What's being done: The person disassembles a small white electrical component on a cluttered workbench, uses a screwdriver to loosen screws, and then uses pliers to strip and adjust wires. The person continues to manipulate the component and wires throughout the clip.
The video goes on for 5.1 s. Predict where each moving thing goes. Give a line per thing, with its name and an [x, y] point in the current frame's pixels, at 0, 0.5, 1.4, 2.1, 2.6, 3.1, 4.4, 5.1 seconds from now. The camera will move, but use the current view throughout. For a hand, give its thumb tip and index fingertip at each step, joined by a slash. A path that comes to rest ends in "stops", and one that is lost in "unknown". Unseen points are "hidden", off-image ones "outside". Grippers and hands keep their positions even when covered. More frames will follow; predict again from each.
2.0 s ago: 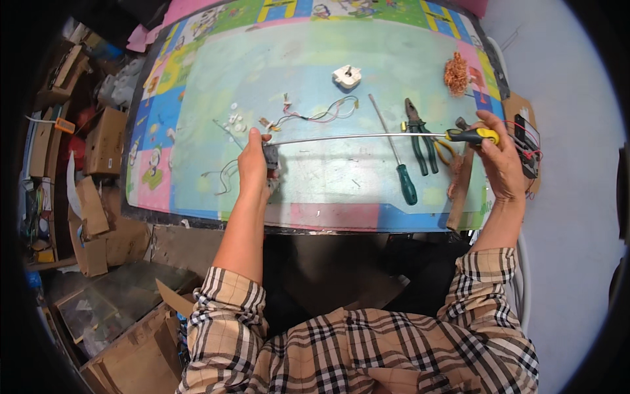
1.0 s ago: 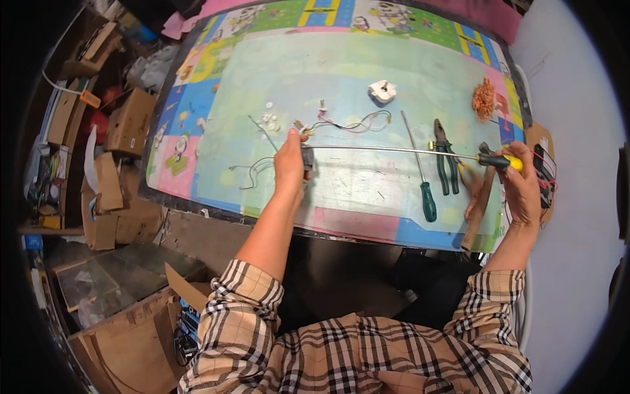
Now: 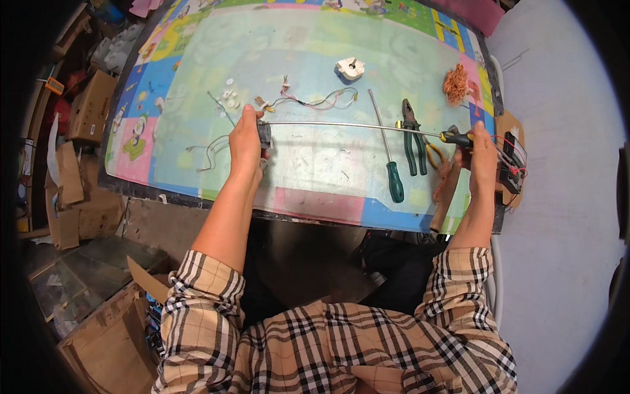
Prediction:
long screwdriver with black and yellow handle: [446, 137] [446, 134] [465, 134] [462, 143] [463, 140] [462, 140] [440, 146] [431, 140]
gray and white electrical component: [264, 134] [261, 136] [269, 139] [276, 139] [264, 132] [265, 132] [247, 124] [238, 122]
left hand: [248, 108]/[263, 118] [245, 109]/[263, 118] [254, 112]/[270, 122] [257, 112]/[280, 125] [248, 108]/[277, 112] [248, 108]/[279, 113] [228, 103]/[246, 102] [219, 105]/[236, 101]
right hand: [471, 129]/[470, 128] [479, 131]/[473, 121] [491, 135]/[491, 131] [488, 138]/[487, 139] [493, 135]/[491, 136] [492, 134]/[490, 134] [481, 138]/[466, 144] [471, 136]/[456, 143]

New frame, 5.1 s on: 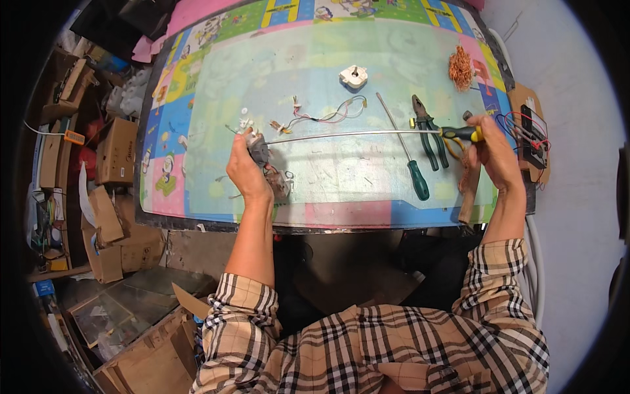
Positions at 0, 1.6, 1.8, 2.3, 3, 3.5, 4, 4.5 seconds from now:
long screwdriver with black and yellow handle: [445, 132] [444, 129] [452, 130] [449, 135] [458, 132] [447, 137] [448, 140] [457, 127]
gray and white electrical component: [258, 149] [258, 150] [259, 149] [256, 147] [247, 145] [243, 146] [247, 143] [251, 142]
left hand: [236, 137]/[253, 129] [237, 136]/[251, 130] [235, 135]/[250, 129] [232, 136]/[245, 126] [224, 142]/[234, 121] [223, 143]/[232, 121] [225, 143]/[235, 121] [228, 142]/[239, 120]
right hand: [483, 119]/[471, 129] [480, 116]/[471, 126] [484, 131]/[476, 122] [482, 128]/[471, 114] [488, 133]/[482, 106] [482, 123]/[468, 121] [474, 138]/[467, 122] [483, 126]/[475, 108]

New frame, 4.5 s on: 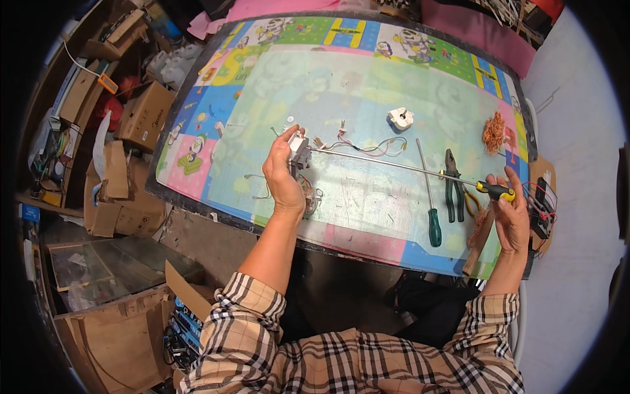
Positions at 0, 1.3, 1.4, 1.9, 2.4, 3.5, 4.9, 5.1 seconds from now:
long screwdriver with black and yellow handle: [482, 187] [475, 190] [473, 193] [488, 190] [486, 196] [478, 206] [471, 200] [464, 201]
left hand: [280, 144]/[292, 127] [280, 143]/[293, 128] [279, 143]/[294, 128] [280, 145]/[311, 146] [283, 141]/[308, 145] [286, 138]/[305, 142] [280, 137]/[297, 139] [278, 137]/[296, 139]
right hand: [505, 191]/[501, 173] [502, 189]/[494, 184] [499, 190]/[492, 188] [515, 191]/[511, 189] [514, 192]/[510, 193] [504, 206]/[500, 204] [497, 206]/[495, 178] [497, 200]/[489, 182]

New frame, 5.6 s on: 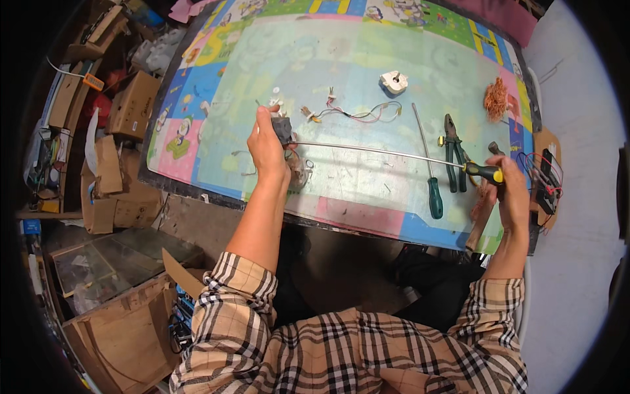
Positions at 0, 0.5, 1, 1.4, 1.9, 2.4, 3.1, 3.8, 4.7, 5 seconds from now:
long screwdriver with black and yellow handle: [470, 168] [479, 164] [471, 164] [471, 166] [471, 171] [474, 169] [510, 167] [470, 146] stops
gray and white electrical component: [282, 130] [287, 129] [281, 131] [285, 130] [282, 131] [285, 131] [292, 136] [335, 156] [333, 144] [332, 147]
left hand: [261, 108]/[280, 109] [267, 107]/[285, 109] [261, 109]/[280, 110] [265, 108]/[285, 109] [264, 108]/[282, 109] [265, 107]/[283, 109] [274, 114]/[296, 117] [319, 127]/[341, 133] [316, 119]/[344, 128] [320, 119]/[351, 130]
right hand: [502, 169]/[494, 154] [520, 163]/[510, 141] [498, 159]/[488, 154] [503, 161]/[493, 151] [501, 168]/[493, 157] [513, 174]/[504, 148] [533, 173]/[528, 167] [410, 155]/[414, 147] [383, 161]/[387, 161] [377, 148]/[380, 146]

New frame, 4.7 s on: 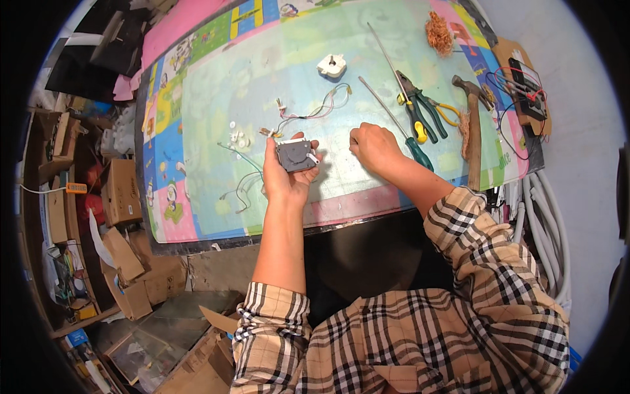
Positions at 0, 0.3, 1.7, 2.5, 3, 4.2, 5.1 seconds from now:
gray and white electrical component: [296, 155] [295, 159] [307, 153] [324, 151] stops
left hand: [270, 140]/[301, 135] [273, 140]/[306, 135] [282, 139]/[308, 138] [306, 139]/[326, 144] stops
right hand: [352, 147]/[356, 145] [337, 140]/[339, 137] [356, 138]/[357, 134] [326, 169]/[321, 141] [325, 170]/[322, 142] [327, 169]/[326, 140] [328, 172]/[319, 140]

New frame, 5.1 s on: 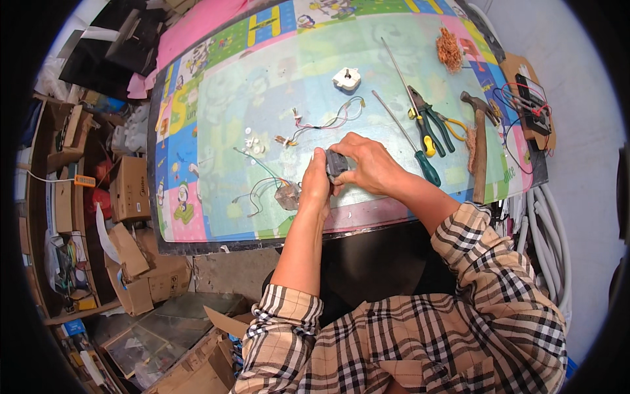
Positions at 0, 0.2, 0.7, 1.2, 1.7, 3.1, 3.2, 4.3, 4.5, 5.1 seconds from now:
gray and white electrical component: [336, 164] [335, 165] [333, 162] [336, 147] [339, 147] [338, 146] [339, 146] [331, 151] [328, 150] [327, 148]
left hand: [317, 148]/[337, 158] [316, 149]/[336, 159] [314, 147]/[328, 150] [330, 153]/[319, 133] [340, 155]/[330, 134] [335, 144]/[340, 143] [334, 144]/[340, 143] [324, 150]/[328, 148] stops
right hand: [342, 180]/[334, 150] [341, 181]/[333, 152] [338, 178]/[329, 144] [341, 167]/[336, 146] [350, 162]/[341, 146] [339, 150]/[345, 154] [339, 150]/[345, 154] [329, 154]/[341, 159] [329, 157]/[342, 157] [329, 157]/[339, 153]

